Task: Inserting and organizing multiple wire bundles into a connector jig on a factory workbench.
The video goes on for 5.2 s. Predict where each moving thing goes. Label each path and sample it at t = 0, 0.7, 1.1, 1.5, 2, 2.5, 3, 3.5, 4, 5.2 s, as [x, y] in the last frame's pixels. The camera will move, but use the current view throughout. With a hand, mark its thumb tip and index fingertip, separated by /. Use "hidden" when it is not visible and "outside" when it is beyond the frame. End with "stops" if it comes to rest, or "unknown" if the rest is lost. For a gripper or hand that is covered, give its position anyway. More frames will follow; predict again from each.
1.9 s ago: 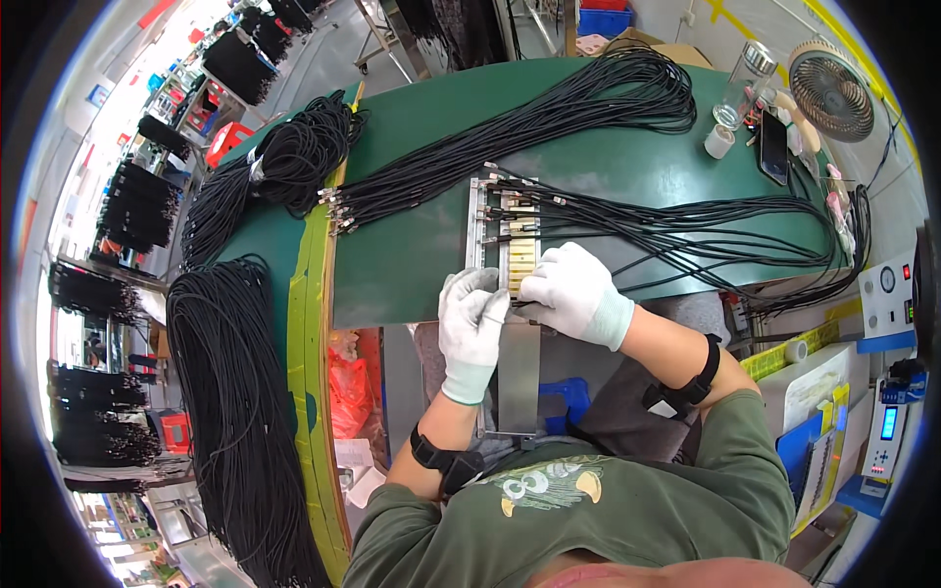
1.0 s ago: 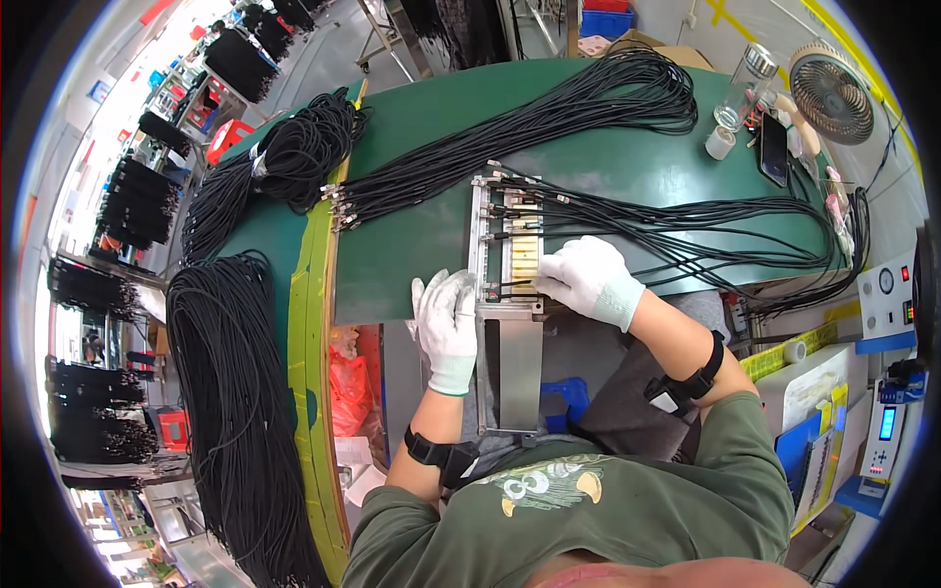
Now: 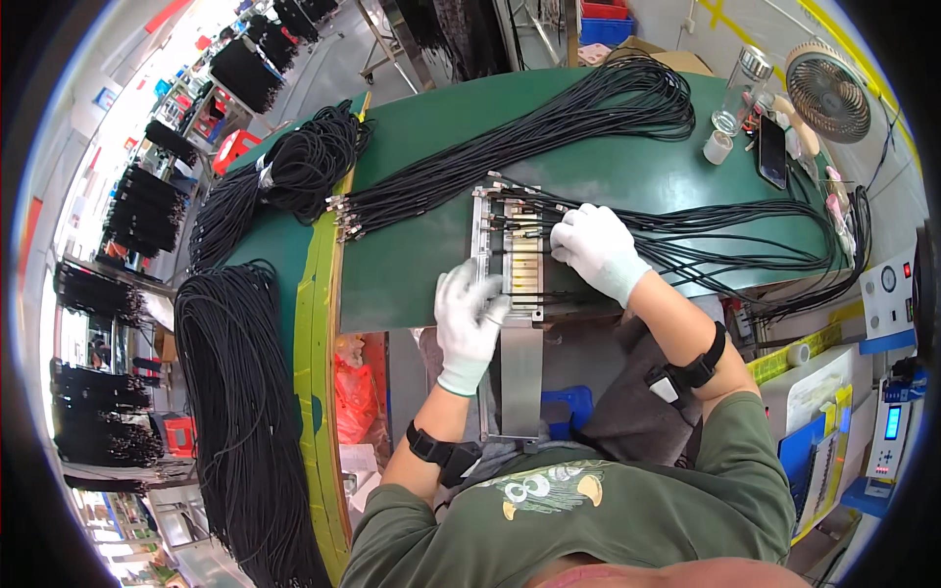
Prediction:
black cable with metal connector: [529, 251] [519, 275] [524, 278] [524, 279] [523, 271] [533, 286] [524, 285] [524, 285] hidden hidden
black cable with metal connector: hidden hidden hidden hidden hidden hidden [533, 231] [529, 235] [516, 272] [520, 254]
left hand: [510, 301]/[503, 283] [458, 288]/[457, 286] [466, 288]/[461, 281] [460, 288]/[463, 279] [472, 280]/[475, 273] [526, 297]/[520, 281] [503, 285]/[499, 275] [494, 281]/[491, 278] [498, 281]/[492, 278] unknown
right hand: [558, 255]/[565, 245] [542, 284]/[542, 276] [555, 276]/[561, 272] [558, 277]/[563, 273] [548, 272]/[554, 266] [559, 240]/[562, 232] [557, 237]/[561, 232] [548, 241]/[552, 232] [525, 279]/[526, 267] [540, 249]/[547, 245]

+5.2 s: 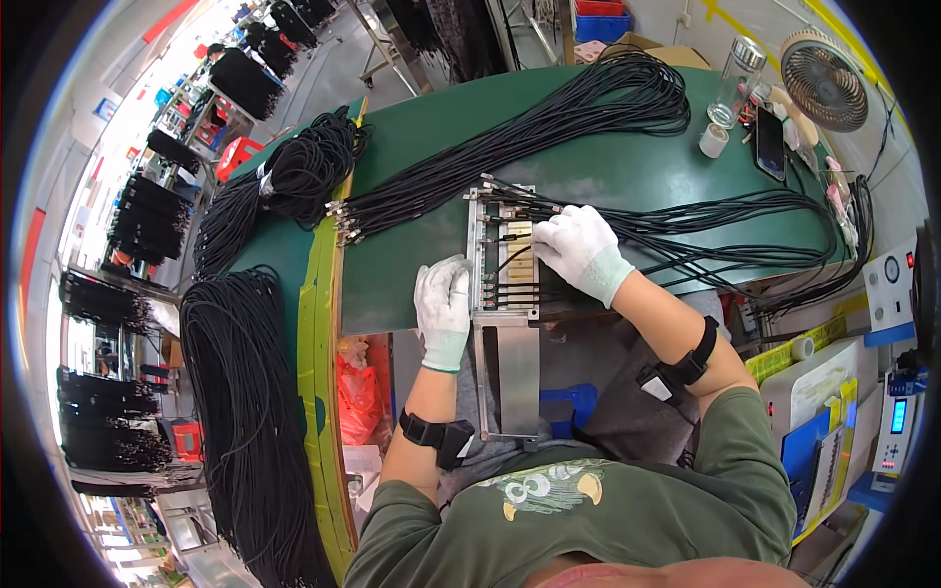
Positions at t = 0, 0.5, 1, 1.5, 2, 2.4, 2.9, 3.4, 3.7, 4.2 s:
black cable with metal connector: [518, 254] [515, 254] [517, 268] [518, 264] [523, 277] hidden hidden hidden hidden hidden
right hand: [536, 249]/[544, 244] [541, 255]/[541, 247] [544, 266]/[536, 262] [544, 257]/[537, 255] [542, 274]/[535, 265] [539, 252]/[542, 250] [478, 279]/[481, 263] [534, 269]/[540, 261] [541, 264]/[549, 258] [539, 254]/[553, 254]

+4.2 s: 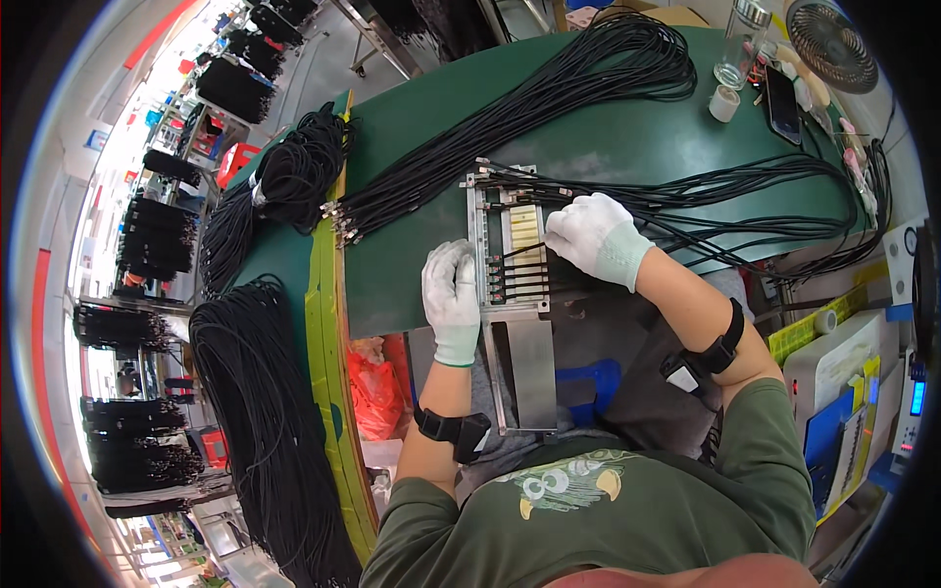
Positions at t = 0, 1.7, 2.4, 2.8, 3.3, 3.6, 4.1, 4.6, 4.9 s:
black cable with metal connector: [525, 248] [531, 253] [540, 267] hidden hidden hidden hidden hidden hidden
black cable with metal connector: hidden hidden hidden [527, 194] [537, 191] [533, 211] [528, 230] [527, 230] [513, 238]
left hand: [465, 262]/[464, 249] [515, 261]/[511, 243] [534, 282]/[527, 259] [525, 264]/[519, 245] [528, 273]/[520, 253] [505, 239]/[498, 231] [506, 241]/[496, 233] [486, 250]/[478, 245] [464, 254]/[459, 249]
right hand: [549, 238]/[564, 237] [548, 258]/[543, 253] [555, 270]/[553, 264] [548, 198]/[549, 188] [566, 197]/[567, 190] [562, 207]/[565, 202] [546, 232]/[546, 220] [554, 233]/[554, 223] [541, 235]/[543, 227]

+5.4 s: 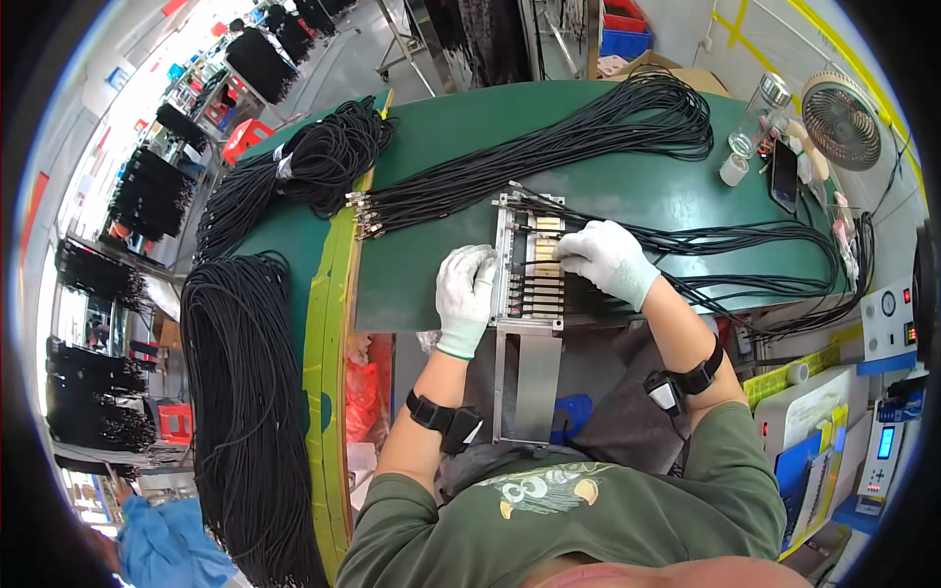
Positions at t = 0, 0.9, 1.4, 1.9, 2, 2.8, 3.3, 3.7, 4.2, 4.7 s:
black cable with metal connector: hidden [562, 226] [543, 253] [551, 257] [547, 252] [544, 254] [547, 258] hidden hidden hidden
black cable with metal connector: hidden hidden hidden hidden hidden hidden hidden [551, 230] [532, 260] [529, 259]
left hand: [490, 262]/[490, 255] [545, 288]/[543, 270] [521, 263]/[512, 255] [512, 266]/[505, 260] [502, 262]/[496, 255] [488, 258]/[490, 248] [534, 271]/[530, 248] [535, 274]/[529, 254] [526, 265]/[518, 259] [507, 262]/[502, 255]
right hand: [567, 265]/[565, 257] [578, 248]/[583, 238] [558, 257]/[564, 248] [567, 263]/[575, 259] [568, 258]/[574, 253] [567, 248]/[568, 243] [565, 256]/[567, 249] [574, 234]/[580, 225] [539, 272]/[541, 258] [527, 267]/[532, 254]

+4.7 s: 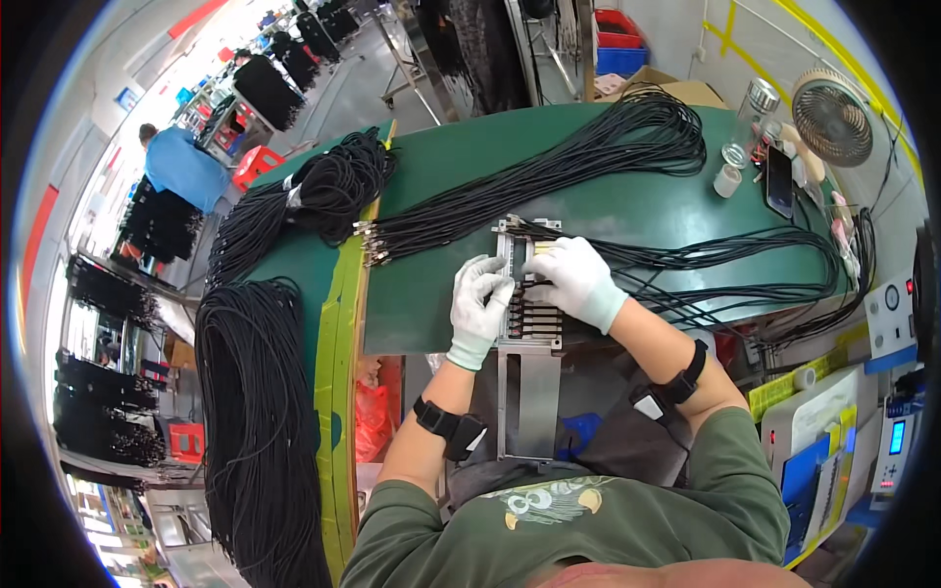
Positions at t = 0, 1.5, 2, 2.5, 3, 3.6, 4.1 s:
black cable with metal connector: hidden [556, 235] [558, 237] [549, 263] [538, 277] [548, 270] [545, 265]
left hand: [510, 287]/[504, 280] [544, 290]/[543, 272] [540, 288]/[539, 272] [519, 272]/[511, 267] [520, 277]/[514, 274] [508, 275]/[503, 271] [499, 266]/[496, 260]
right hand: [528, 291]/[533, 279] [570, 251]/[573, 240] [582, 242]/[585, 239] [580, 261]/[579, 254] [540, 283]/[540, 272] [562, 273]/[565, 269] [567, 266]/[570, 261]

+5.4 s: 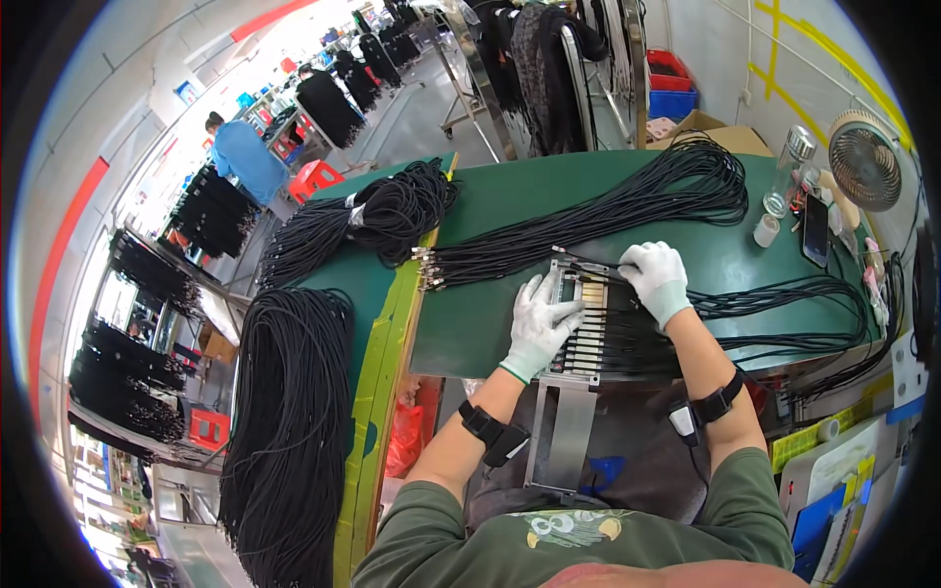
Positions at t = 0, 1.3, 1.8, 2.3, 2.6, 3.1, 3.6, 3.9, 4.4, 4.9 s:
black cable with metal connector: [603, 268] [584, 299] [591, 298] [593, 301] hidden hidden hidden hidden hidden hidden
black cable with metal connector: hidden hidden hidden hidden [600, 276] [592, 292] [584, 298] [587, 296] [589, 293] [596, 288]
left hand: [578, 315]/[576, 302] [548, 300]/[546, 296] [545, 295]/[542, 288] [580, 314]/[580, 294] [583, 315]/[583, 300] [561, 295]/[554, 293] [554, 293]/[545, 294] [550, 291]/[543, 289] [545, 288]/[542, 284] [583, 309]/[579, 294]
right hand: [622, 276]/[627, 270] [599, 304]/[602, 298] [612, 298]/[615, 295] [609, 300]/[611, 292] [622, 283]/[626, 276] [610, 298]/[614, 288] [596, 301]/[599, 294] [604, 300]/[604, 295] [615, 295]/[616, 291] [611, 285]/[616, 280]

